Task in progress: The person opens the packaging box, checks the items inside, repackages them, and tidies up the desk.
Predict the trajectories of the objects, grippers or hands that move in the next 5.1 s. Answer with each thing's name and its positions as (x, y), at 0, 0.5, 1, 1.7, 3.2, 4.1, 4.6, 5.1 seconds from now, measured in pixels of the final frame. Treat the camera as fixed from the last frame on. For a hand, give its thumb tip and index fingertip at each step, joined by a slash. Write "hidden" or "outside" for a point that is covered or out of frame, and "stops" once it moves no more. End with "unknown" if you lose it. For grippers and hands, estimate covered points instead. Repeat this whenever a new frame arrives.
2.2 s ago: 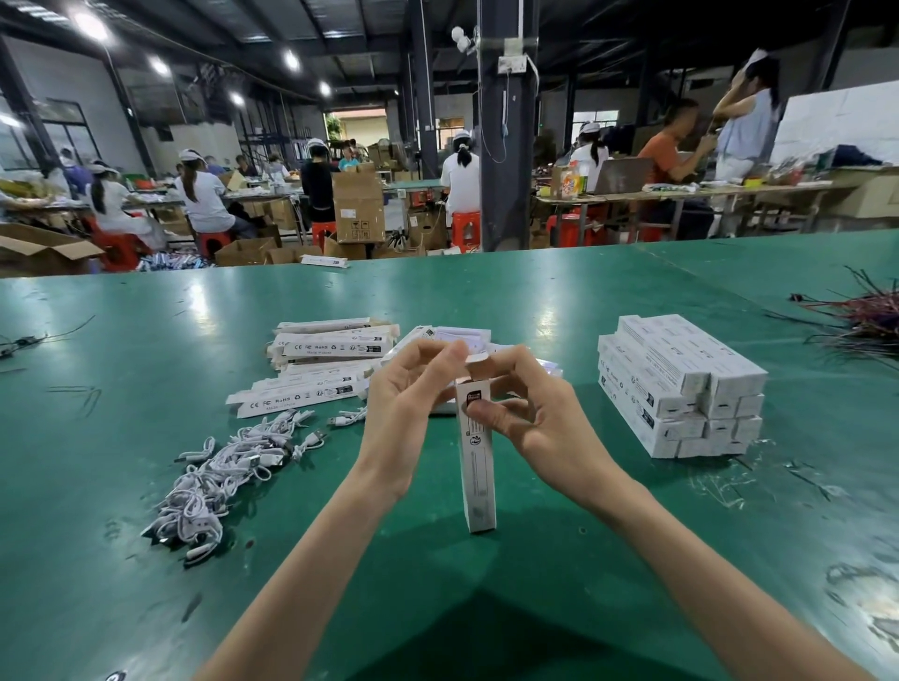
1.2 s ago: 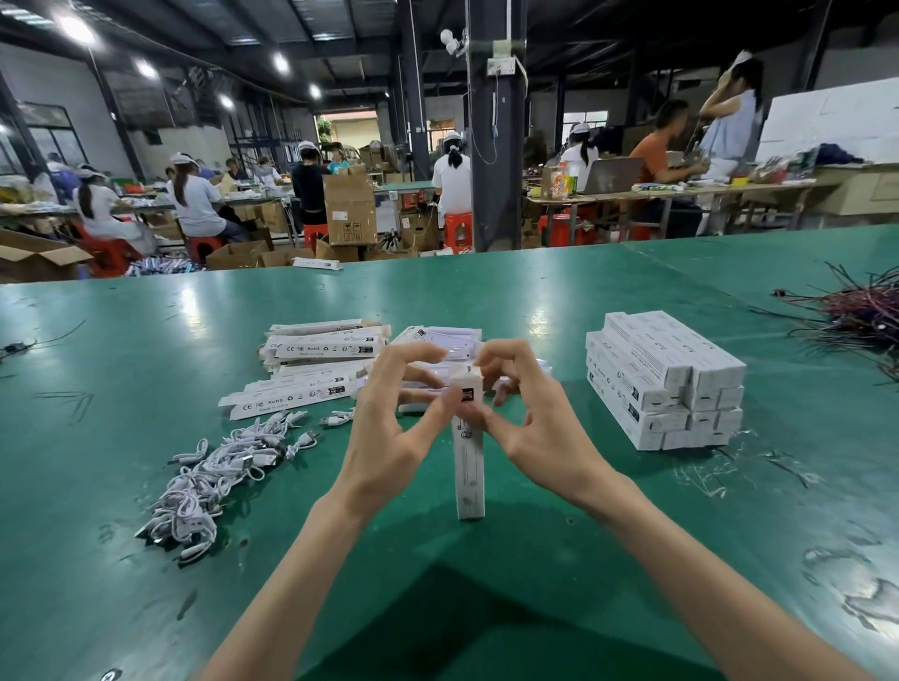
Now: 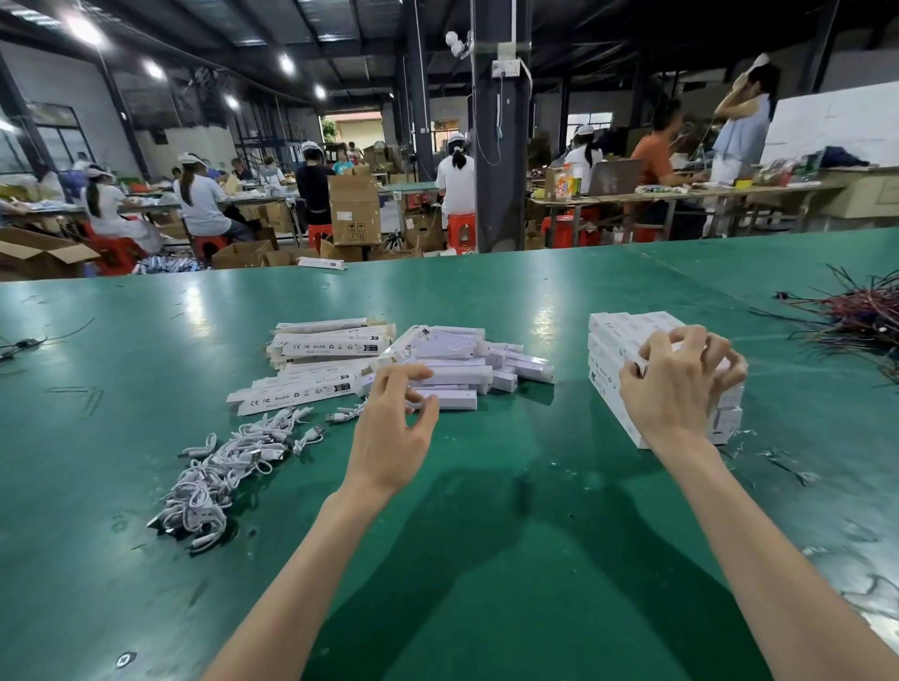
long white printed packaging box: (332, 347) (332, 347) (337, 329) (367, 287) (458, 371) (450, 375) (496, 407) (506, 422)
left hand: (435, 395)/(433, 375) (300, 365)/(312, 337) (340, 354)/(352, 331) (352, 327)/(350, 310) (469, 398)/(456, 363) (420, 370)/(394, 331) (447, 380)/(441, 362) (448, 376)/(450, 364)
right hand: (646, 370)/(655, 365) (475, 443)/(471, 428) (462, 431)/(461, 422) (464, 430)/(463, 418) (446, 429)/(440, 417) (436, 445)/(423, 412) (467, 423)/(446, 350) (474, 404)/(437, 383)

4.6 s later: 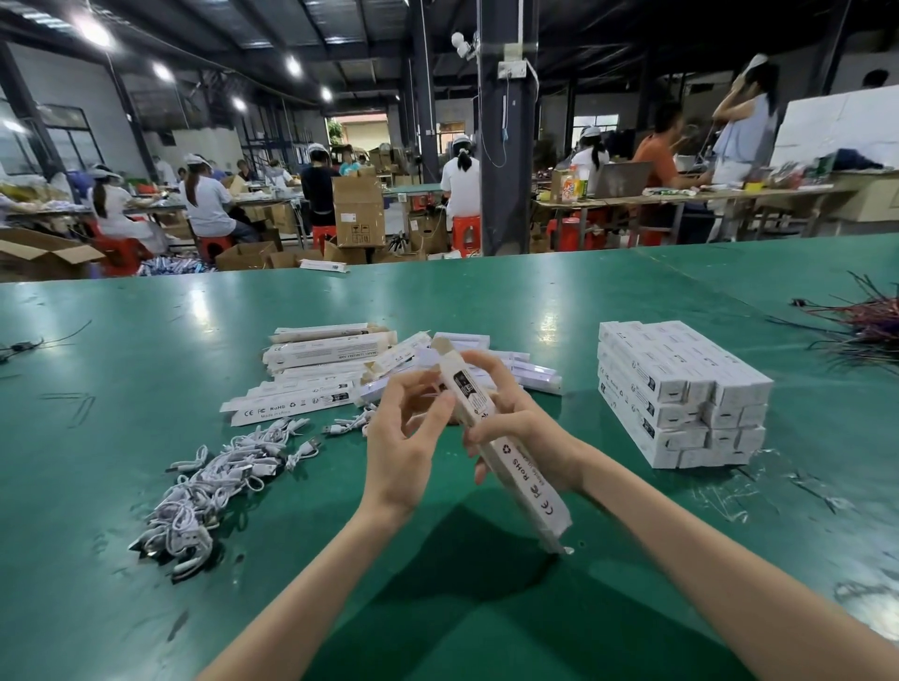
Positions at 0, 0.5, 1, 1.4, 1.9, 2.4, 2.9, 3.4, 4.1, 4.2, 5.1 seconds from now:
long white printed packaging box: (503, 447) (516, 464) (520, 474) (524, 479) (529, 486) (528, 488) (527, 472) (454, 425) (407, 406) (409, 406) (402, 398)
pale lavender light bar: (434, 408) (434, 408) (434, 408) (434, 408) (434, 408) (434, 408) (434, 408) (434, 408) (447, 410) (449, 413) (493, 359)
left hand: (449, 395)/(442, 376) (450, 392)/(452, 378) (434, 395)/(449, 395) (441, 403)/(451, 411) (448, 403)/(446, 404) (447, 410)/(447, 409) (467, 462)/(473, 388) (481, 427)/(470, 406) (418, 413)/(408, 394) (417, 415)/(409, 394) (413, 385)/(416, 407)
right hand: (470, 442)/(448, 363) (477, 421)/(438, 398) (457, 435)/(439, 389) (458, 438)/(447, 402) (456, 443)/(442, 405) (454, 448)/(456, 396) (469, 415)/(467, 394) (487, 412)/(479, 415) (470, 435)/(465, 405) (466, 433)/(465, 409) (536, 331)/(533, 314)

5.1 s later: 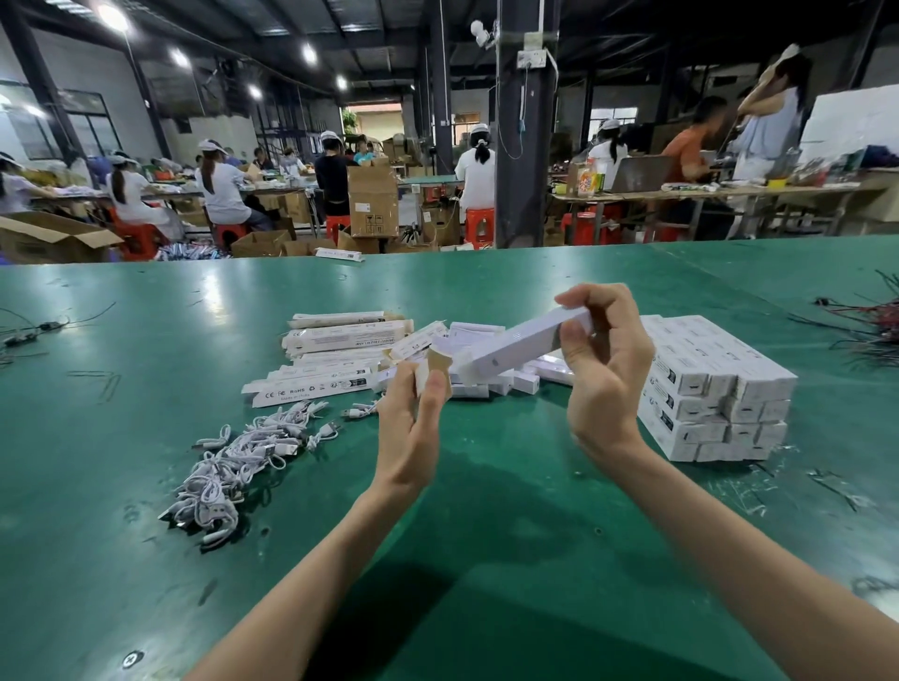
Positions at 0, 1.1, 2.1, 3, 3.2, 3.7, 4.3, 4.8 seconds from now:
long white printed packaging box: (424, 382) (415, 393) (450, 393) (478, 400) (482, 399) (485, 395) (495, 391) (500, 387)
pale lavender light bar: (520, 344) (477, 367) hidden hidden hidden hidden hidden hidden
coiled white USB cable: (361, 410) (361, 410) (361, 410) (361, 410) (373, 407) (369, 399) (419, 373) (416, 381)
left hand: (437, 370)/(437, 392) (435, 371)/(445, 387) (479, 406)/(466, 369) (353, 422)/(378, 380) (346, 424)/(381, 385) (349, 413)/(374, 372) (420, 380)/(428, 357) (422, 373)/(416, 360)
right hand: (562, 319)/(560, 301) (534, 358)/(507, 330) (464, 400)/(469, 401) (465, 406)/(482, 365) (469, 407)/(486, 368) (472, 406)/(489, 369) (481, 400)/(498, 365) (486, 396)/(504, 363)

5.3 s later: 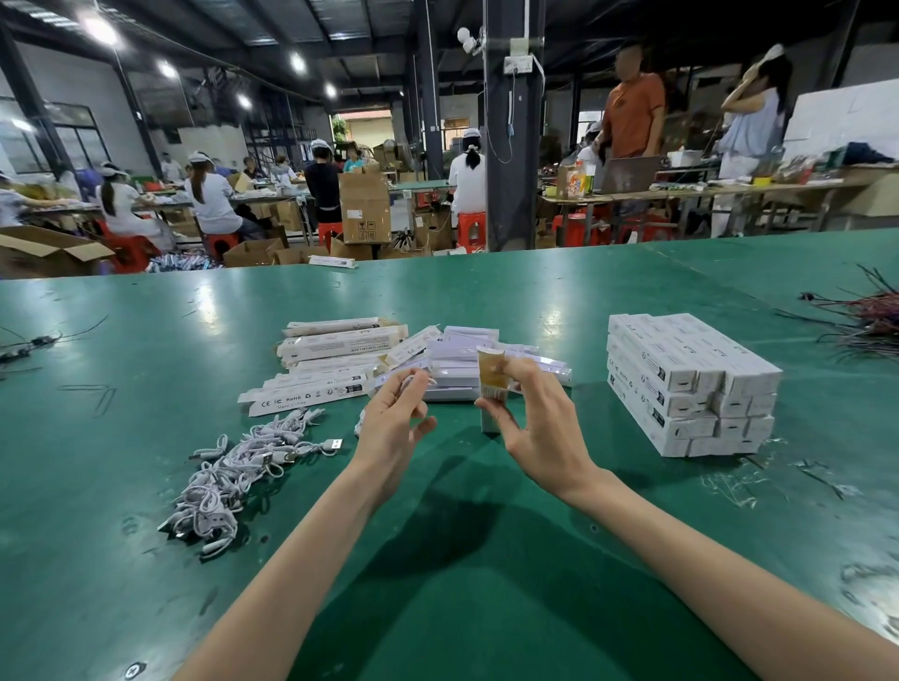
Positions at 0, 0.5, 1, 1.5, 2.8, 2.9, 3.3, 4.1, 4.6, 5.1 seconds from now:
long white printed packaging box: (492, 390) (500, 385) (502, 393) (496, 397) (488, 398) (487, 400) (485, 402) (499, 396) (477, 430) (472, 432)
coiled white USB cable: (412, 386) (425, 383) (473, 385) hidden hidden hidden hidden hidden hidden hidden
left hand: (426, 375)/(434, 380) (436, 385)/(443, 363) (465, 388)/(472, 355) (450, 403)/(478, 375) (458, 394)/(463, 385) (458, 396)/(462, 386) (448, 397)/(458, 389) (489, 406)/(475, 355) (477, 372)/(471, 338) (459, 359)/(467, 357)
right hand: (479, 400)/(494, 366) (488, 398)/(496, 359) (485, 403)/(486, 365) (487, 409)/(482, 369) (484, 412)/(472, 383) (486, 413)/(470, 385) (479, 414)/(470, 381) (489, 400)/(478, 363) (481, 383)/(465, 354) (465, 385)/(471, 356)

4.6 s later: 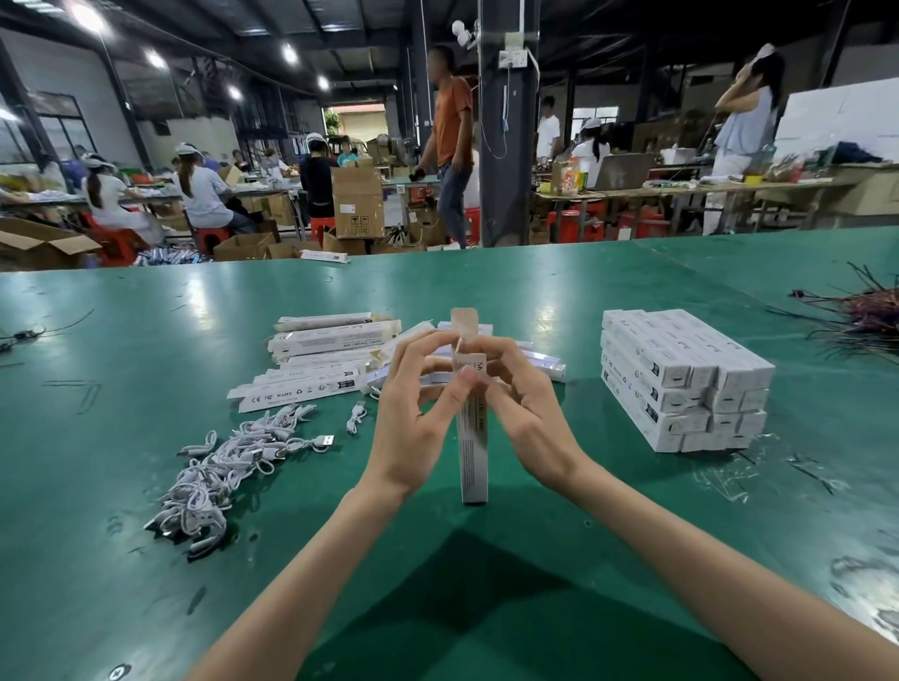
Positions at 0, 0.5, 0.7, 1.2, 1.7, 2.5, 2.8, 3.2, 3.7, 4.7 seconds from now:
long white printed packaging box: (472, 425) (466, 428) (469, 429) (463, 431) (469, 429) (713, 287) (718, 319) (711, 317) stops
long white printed packaging box: (299, 393) (299, 393) (299, 393) (299, 393) (299, 393) (299, 393) (299, 393) (299, 393) (304, 387) (273, 350)
left hand: (471, 366)/(466, 333) (453, 354)/(461, 352) (458, 354)/(454, 346) (452, 346)/(452, 336) (463, 367)/(466, 356) (454, 396)/(440, 344) (446, 400)/(439, 357) (431, 400)/(427, 360) (311, 384)/(312, 367) (299, 351)/(302, 322)
right hand: (476, 378)/(460, 349) (459, 380)/(466, 351) (463, 380)/(465, 345) (460, 390)/(469, 352) (476, 388)/(461, 345) (717, 312)/(733, 295) (731, 351)/(749, 324) (734, 357)/(747, 325) (668, 322)/(664, 297) (529, 423)/(511, 410)

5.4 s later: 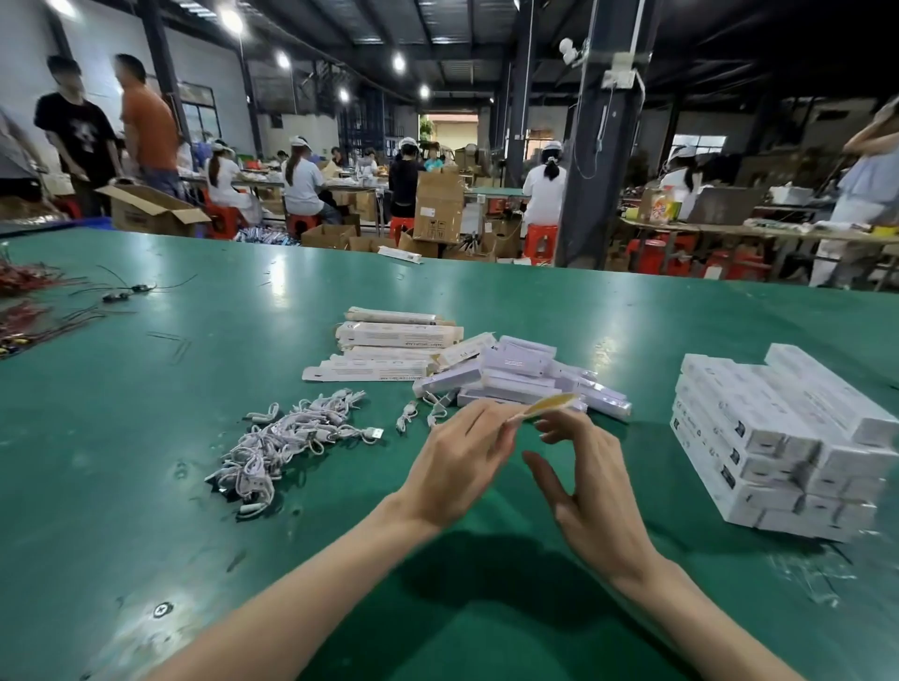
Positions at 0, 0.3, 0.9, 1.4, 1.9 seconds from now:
long white printed packaging box: (531, 411) (519, 406) (521, 450) (569, 502) (613, 548)
left hand: (511, 416)/(519, 402) (527, 430)/(519, 397) (495, 394)/(489, 363) (529, 417)/(519, 396) (513, 406)/(509, 406)
right hand: (524, 457)/(538, 415) (512, 470)/(533, 410) (533, 497)/(500, 464) (538, 472)/(534, 378) (532, 468)/(526, 431)

